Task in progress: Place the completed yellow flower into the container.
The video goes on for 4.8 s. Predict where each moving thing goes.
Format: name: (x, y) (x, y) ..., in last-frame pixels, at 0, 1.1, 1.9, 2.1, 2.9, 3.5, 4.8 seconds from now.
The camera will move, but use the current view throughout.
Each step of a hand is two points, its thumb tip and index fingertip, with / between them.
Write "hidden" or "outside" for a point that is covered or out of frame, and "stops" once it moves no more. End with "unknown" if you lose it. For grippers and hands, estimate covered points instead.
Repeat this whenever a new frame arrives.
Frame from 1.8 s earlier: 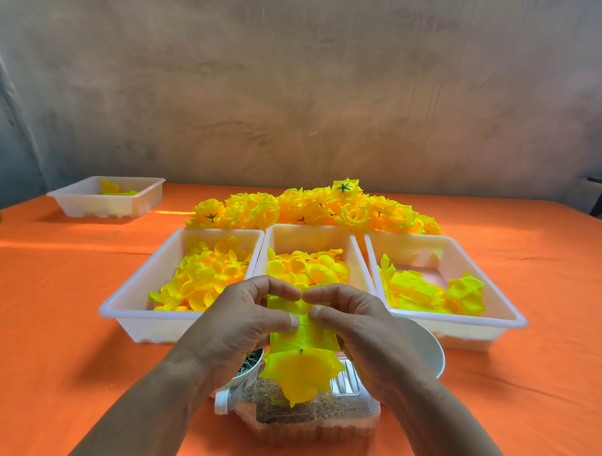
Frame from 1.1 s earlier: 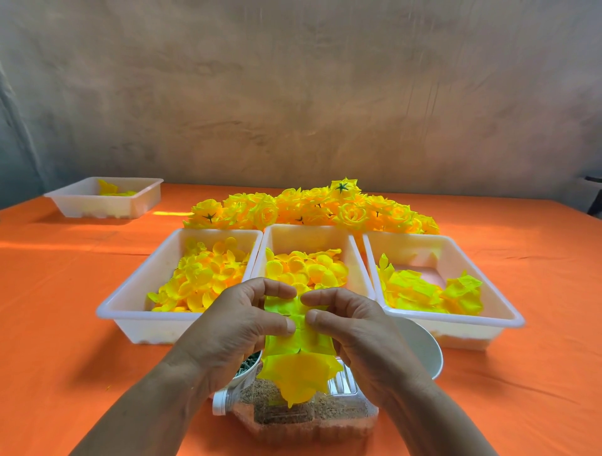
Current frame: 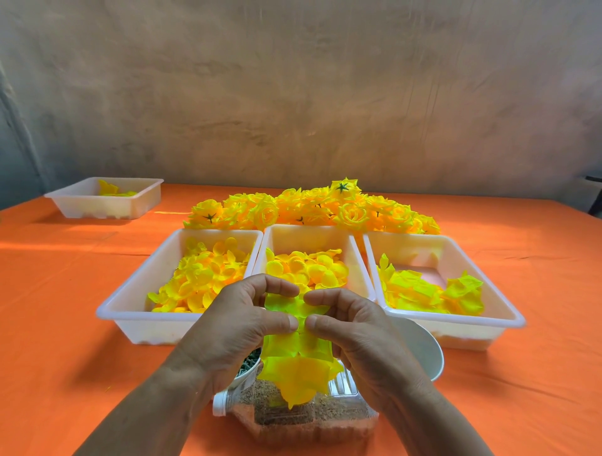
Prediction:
yellow artificial flower: (298, 351) (299, 365) (299, 369) (298, 370) (307, 375) stops
left hand: (306, 329)/(302, 290) (300, 343)/(307, 318) (293, 358)/(298, 337) (293, 354)/(299, 334) (330, 368)/(328, 347) (324, 364)/(325, 343) (320, 359)/(318, 352)
right hand: (303, 323)/(300, 304) (304, 333)/(298, 328) (305, 345)/(298, 338) (305, 338)/(302, 335) (381, 344)/(375, 345) (374, 344)/(370, 345) (302, 313)/(304, 318)

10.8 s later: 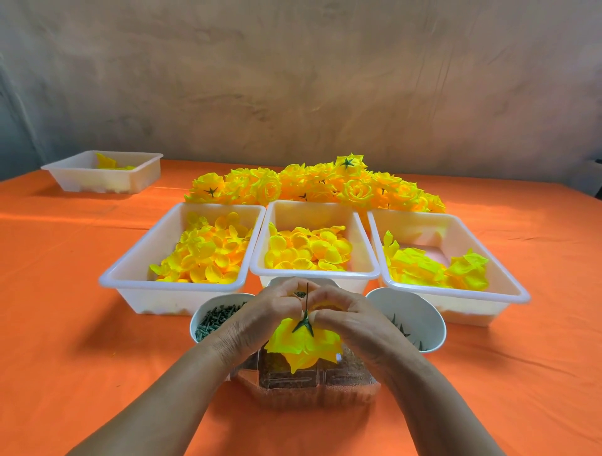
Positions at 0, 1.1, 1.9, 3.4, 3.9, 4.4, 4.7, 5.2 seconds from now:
yellow artificial flower: (303, 344) (334, 214) (322, 245) (353, 247) (358, 239) (362, 231) (362, 233) (367, 231)
left hand: (309, 313)/(329, 298) (279, 247)/(300, 270) (308, 232)/(306, 231) (344, 262)/(352, 233) (335, 220)/(340, 223) (315, 221)/(312, 224) (326, 229)/(321, 232) (349, 231)/(347, 243)
right hand: (309, 319)/(295, 313) (344, 203)/(338, 208) (325, 256)/(317, 257) unknown

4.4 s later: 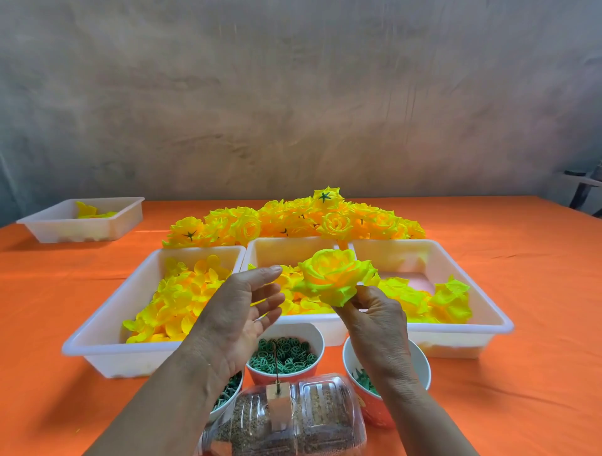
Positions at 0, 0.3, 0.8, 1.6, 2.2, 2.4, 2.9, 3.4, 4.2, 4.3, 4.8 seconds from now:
left hand: (282, 272)/(281, 272) (292, 280)/(288, 283) (313, 283)/(315, 293) (310, 292)/(304, 302) (330, 300)/(328, 313) (328, 296)/(331, 307) (308, 296)/(312, 296) (305, 299)/(310, 299) (306, 296)/(317, 291) (307, 295)/(317, 292) (304, 293)/(310, 279)
right hand: (326, 288)/(331, 301) (329, 295)/(328, 298) (329, 294)/(330, 301) (331, 297)/(334, 305) (330, 287)/(331, 300) (325, 289)/(332, 305) (306, 289)/(308, 280) (316, 292)/(317, 284) (319, 289)/(322, 285) (321, 290)/(324, 286) (329, 296)/(331, 295)

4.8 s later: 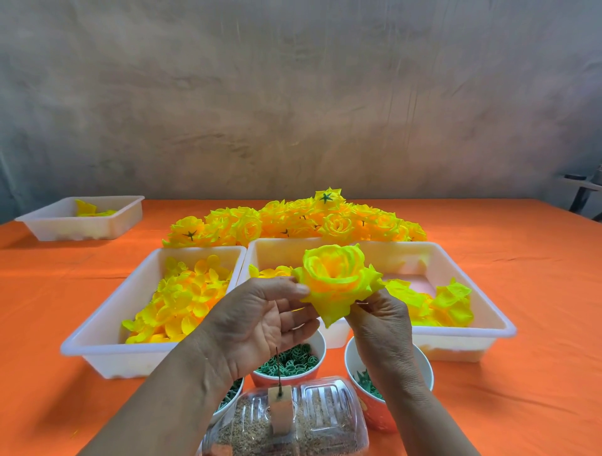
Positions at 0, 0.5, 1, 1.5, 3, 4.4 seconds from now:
yellow artificial flower: (336, 280) (316, 292) (320, 299) (363, 290) (343, 311) (351, 295)
left hand: (308, 295)/(314, 281) (303, 299)/(313, 282) (315, 303)/(319, 282) (282, 287)/(286, 288) (327, 285)/(336, 276) (259, 313)/(259, 316)
right hand: (333, 298)/(335, 298) (322, 302)/(324, 305) (322, 300)/(306, 301) (353, 305)/(336, 297) (339, 308)/(321, 295) (349, 309)/(338, 304)

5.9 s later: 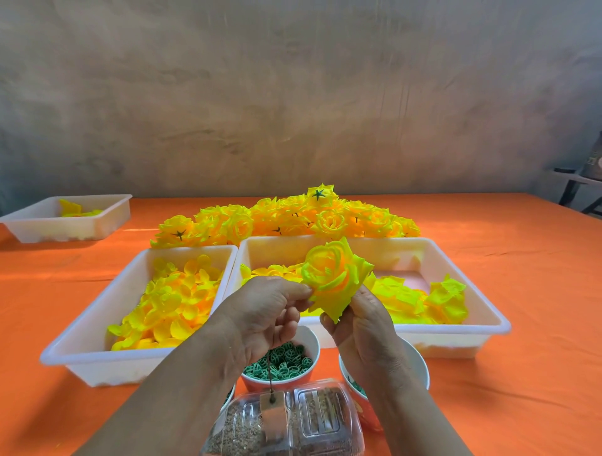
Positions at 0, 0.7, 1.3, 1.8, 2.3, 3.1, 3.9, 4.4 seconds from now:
yellow artificial flower: (334, 275) (339, 267) (330, 264) (326, 270) (319, 279) (318, 291) (313, 293) (298, 287)
left hand: (315, 288)/(310, 290) (316, 284)/(309, 287) (321, 286)/(318, 291) (288, 293)/(296, 296) (285, 300)/(287, 288) (290, 294)/(295, 273) (289, 284)/(283, 285) (289, 297)/(297, 280)
right hand: (331, 275)/(321, 269) (333, 278)/(328, 271) (334, 270)/(321, 272) (335, 273)/(321, 274) (314, 293)/(321, 291) (311, 306)/(304, 291) (316, 299)/(300, 285) (302, 292)/(289, 285)

